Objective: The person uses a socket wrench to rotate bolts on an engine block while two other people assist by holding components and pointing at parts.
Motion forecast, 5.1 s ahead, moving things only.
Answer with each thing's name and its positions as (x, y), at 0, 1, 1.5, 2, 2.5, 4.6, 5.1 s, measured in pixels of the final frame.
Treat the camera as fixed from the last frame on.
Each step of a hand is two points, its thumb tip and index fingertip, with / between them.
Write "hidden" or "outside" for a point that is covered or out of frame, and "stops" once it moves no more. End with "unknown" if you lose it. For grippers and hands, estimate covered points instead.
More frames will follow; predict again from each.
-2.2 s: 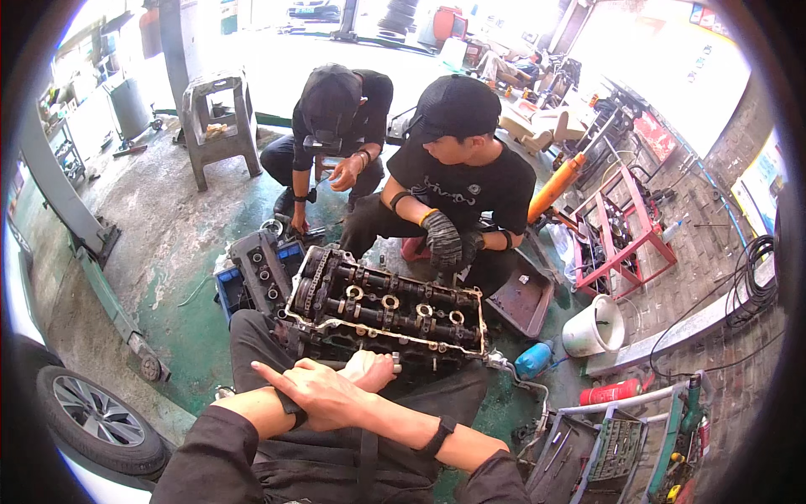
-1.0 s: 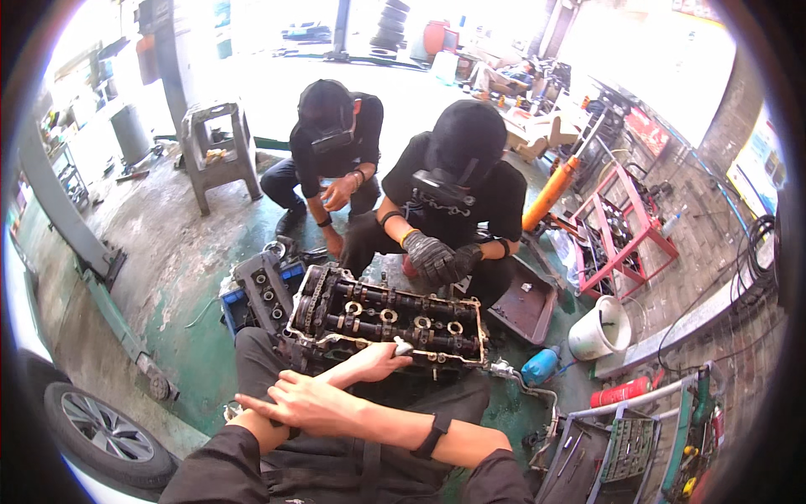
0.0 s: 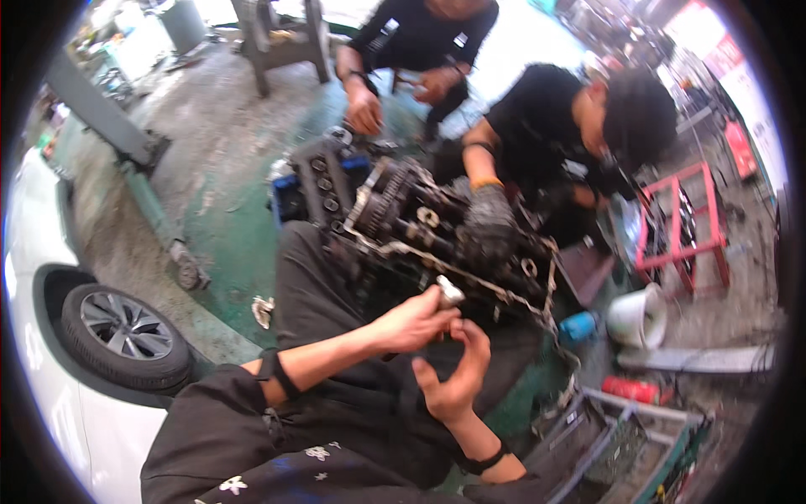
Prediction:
chrome ratchet wrench with black handle: (451, 297) (468, 278) (465, 264) (462, 259) (454, 266) (449, 275) (463, 273)
left hand: (455, 311)/(450, 305) (426, 248)/(438, 227) (432, 237)/(443, 220) (425, 234)/(437, 218) (428, 237)/(442, 224) (449, 226)/(420, 229) (431, 238)/(429, 209)
right hand: (407, 363)/(451, 324) (469, 287)/(475, 297) (467, 268)/(476, 276) (464, 263)/(473, 271) (454, 274)/(464, 276) (461, 298)/(462, 291) (479, 291)/(477, 283)

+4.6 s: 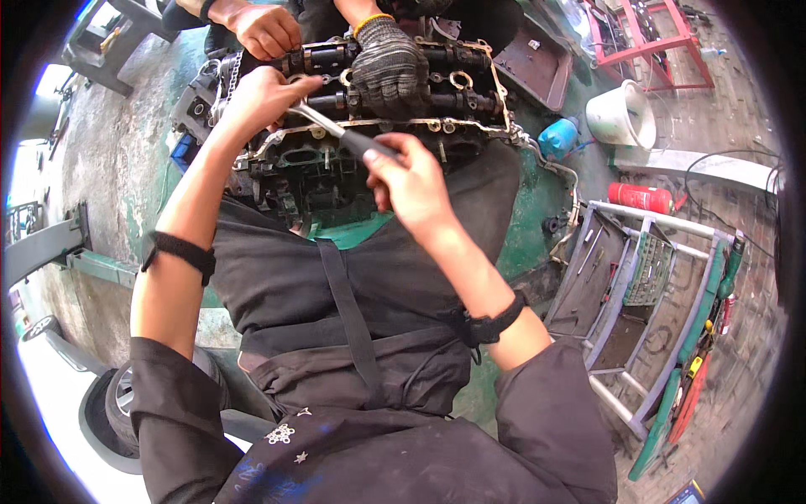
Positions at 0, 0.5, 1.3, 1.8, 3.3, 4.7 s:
chrome ratchet wrench with black handle: (343, 134) (357, 121) (353, 139) (312, 162) (274, 168) (302, 173)
left hand: (313, 78)/(285, 103) (300, 105)/(280, 76) (299, 106)/(292, 82) (289, 103)/(285, 83) (295, 119)/(276, 83) (299, 117)/(291, 92)
right hand: (365, 154)/(369, 143) (387, 134)/(384, 124) (375, 162)/(381, 152) (318, 196)/(319, 208) (261, 229)/(275, 224) (305, 215)/(308, 226)

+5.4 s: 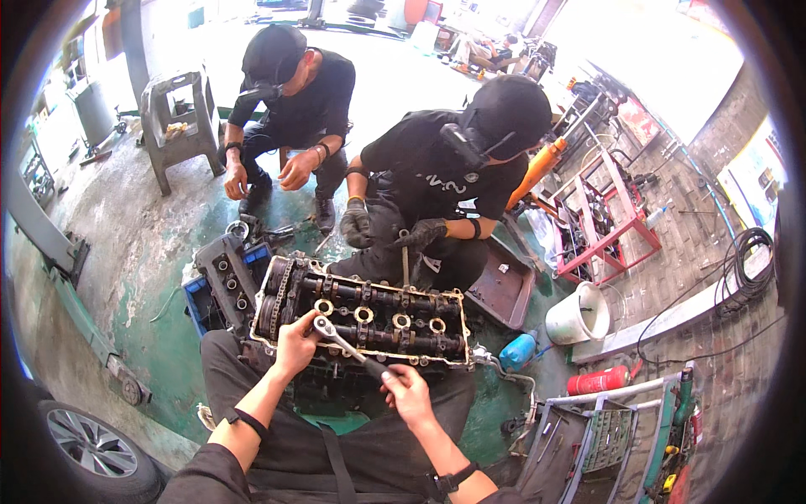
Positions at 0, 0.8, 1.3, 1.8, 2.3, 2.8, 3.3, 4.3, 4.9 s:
chrome ratchet wrench with black handle: (359, 357) (318, 377) (365, 343) (303, 369) (346, 347) (297, 366) (344, 360) (351, 368) (312, 374)
left hand: (321, 328)/(320, 312) (320, 330)/(323, 314) (320, 321)/(315, 305) (311, 324)/(314, 306) (306, 323)/(304, 307) (315, 327)/(306, 299) (312, 325)/(314, 309) (323, 326)/(325, 309) (323, 332)/(320, 310)
right hand: (384, 372)/(387, 367) (307, 410)/(310, 412) (395, 354)/(392, 359) (293, 394)/(296, 399) (383, 360)/(378, 359) (291, 398)/(297, 401) (367, 385)/(372, 375) (369, 397)/(371, 390) (309, 415)/(306, 419)

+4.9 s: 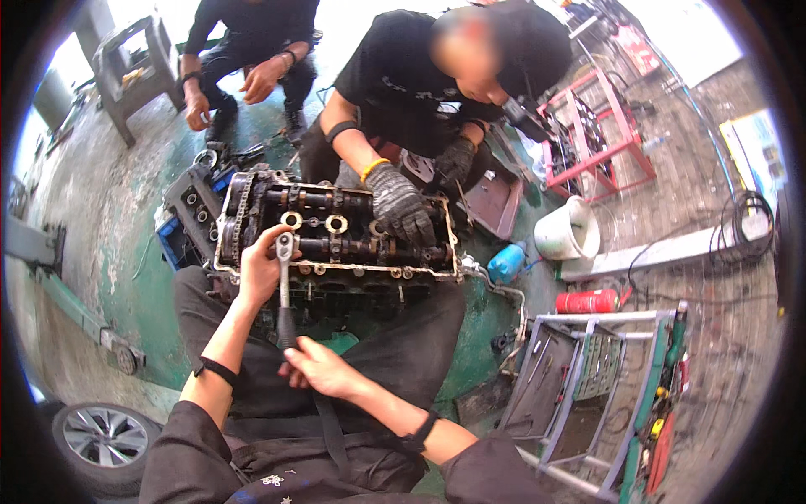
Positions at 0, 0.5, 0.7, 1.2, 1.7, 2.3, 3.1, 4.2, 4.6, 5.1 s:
chrome ratchet wrench with black handle: (285, 300) (316, 290) (332, 273) (279, 301) (335, 268) (280, 298) (316, 283) (301, 297) (299, 299) (331, 276)
right hand: (286, 348)/(284, 352) (337, 324)/(339, 315) (363, 293)/(364, 289) (265, 345)/(276, 347) (370, 284)/(367, 284) (274, 339)/(279, 348) (328, 323)/(324, 332) (308, 331)/(304, 347) (305, 335)/(305, 342) (367, 289)/(359, 300)

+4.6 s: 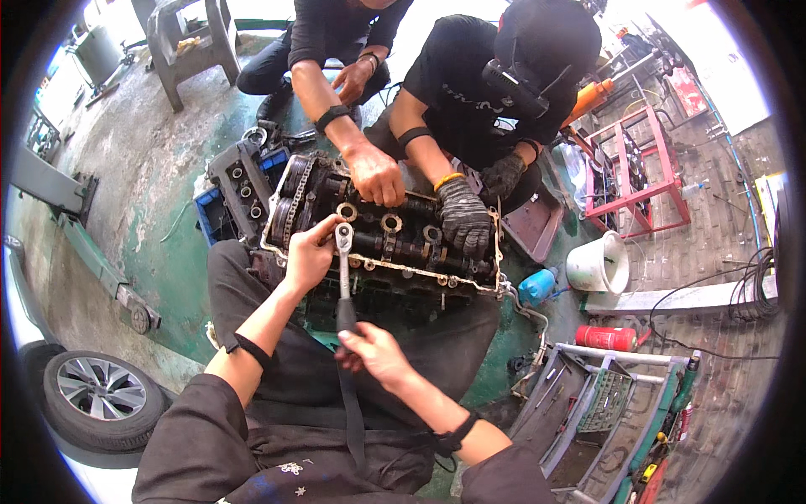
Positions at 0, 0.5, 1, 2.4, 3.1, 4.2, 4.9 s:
chrome ratchet wrench with black handle: (345, 291) (382, 274) (326, 281) (392, 272) (323, 285) (314, 284) (354, 285)
right hand: (345, 328)/(342, 334) (415, 292)/(404, 302) (315, 313)/(306, 324) (428, 300)/(421, 306) (307, 331)/(304, 341) (303, 323)/(303, 335) (375, 321)/(369, 331)

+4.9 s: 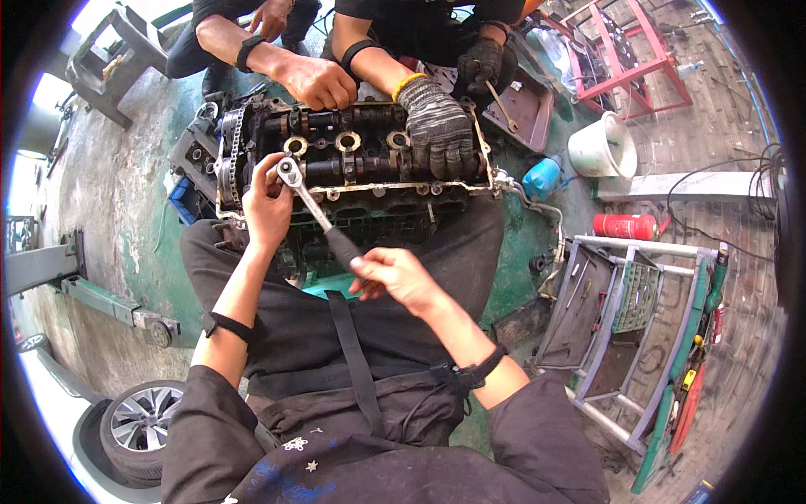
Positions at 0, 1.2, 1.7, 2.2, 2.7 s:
chrome ratchet wrench with black handle: (324, 223) (323, 224) (366, 195) (327, 222) (352, 208)
left hand: (292, 175)/(281, 149) (308, 178)/(317, 151) (310, 174)/(311, 148) stops
right hand: (355, 256)/(354, 268) (324, 263)/(330, 279) (401, 217)/(402, 221) (332, 267)/(336, 279) (376, 243)/(380, 254)

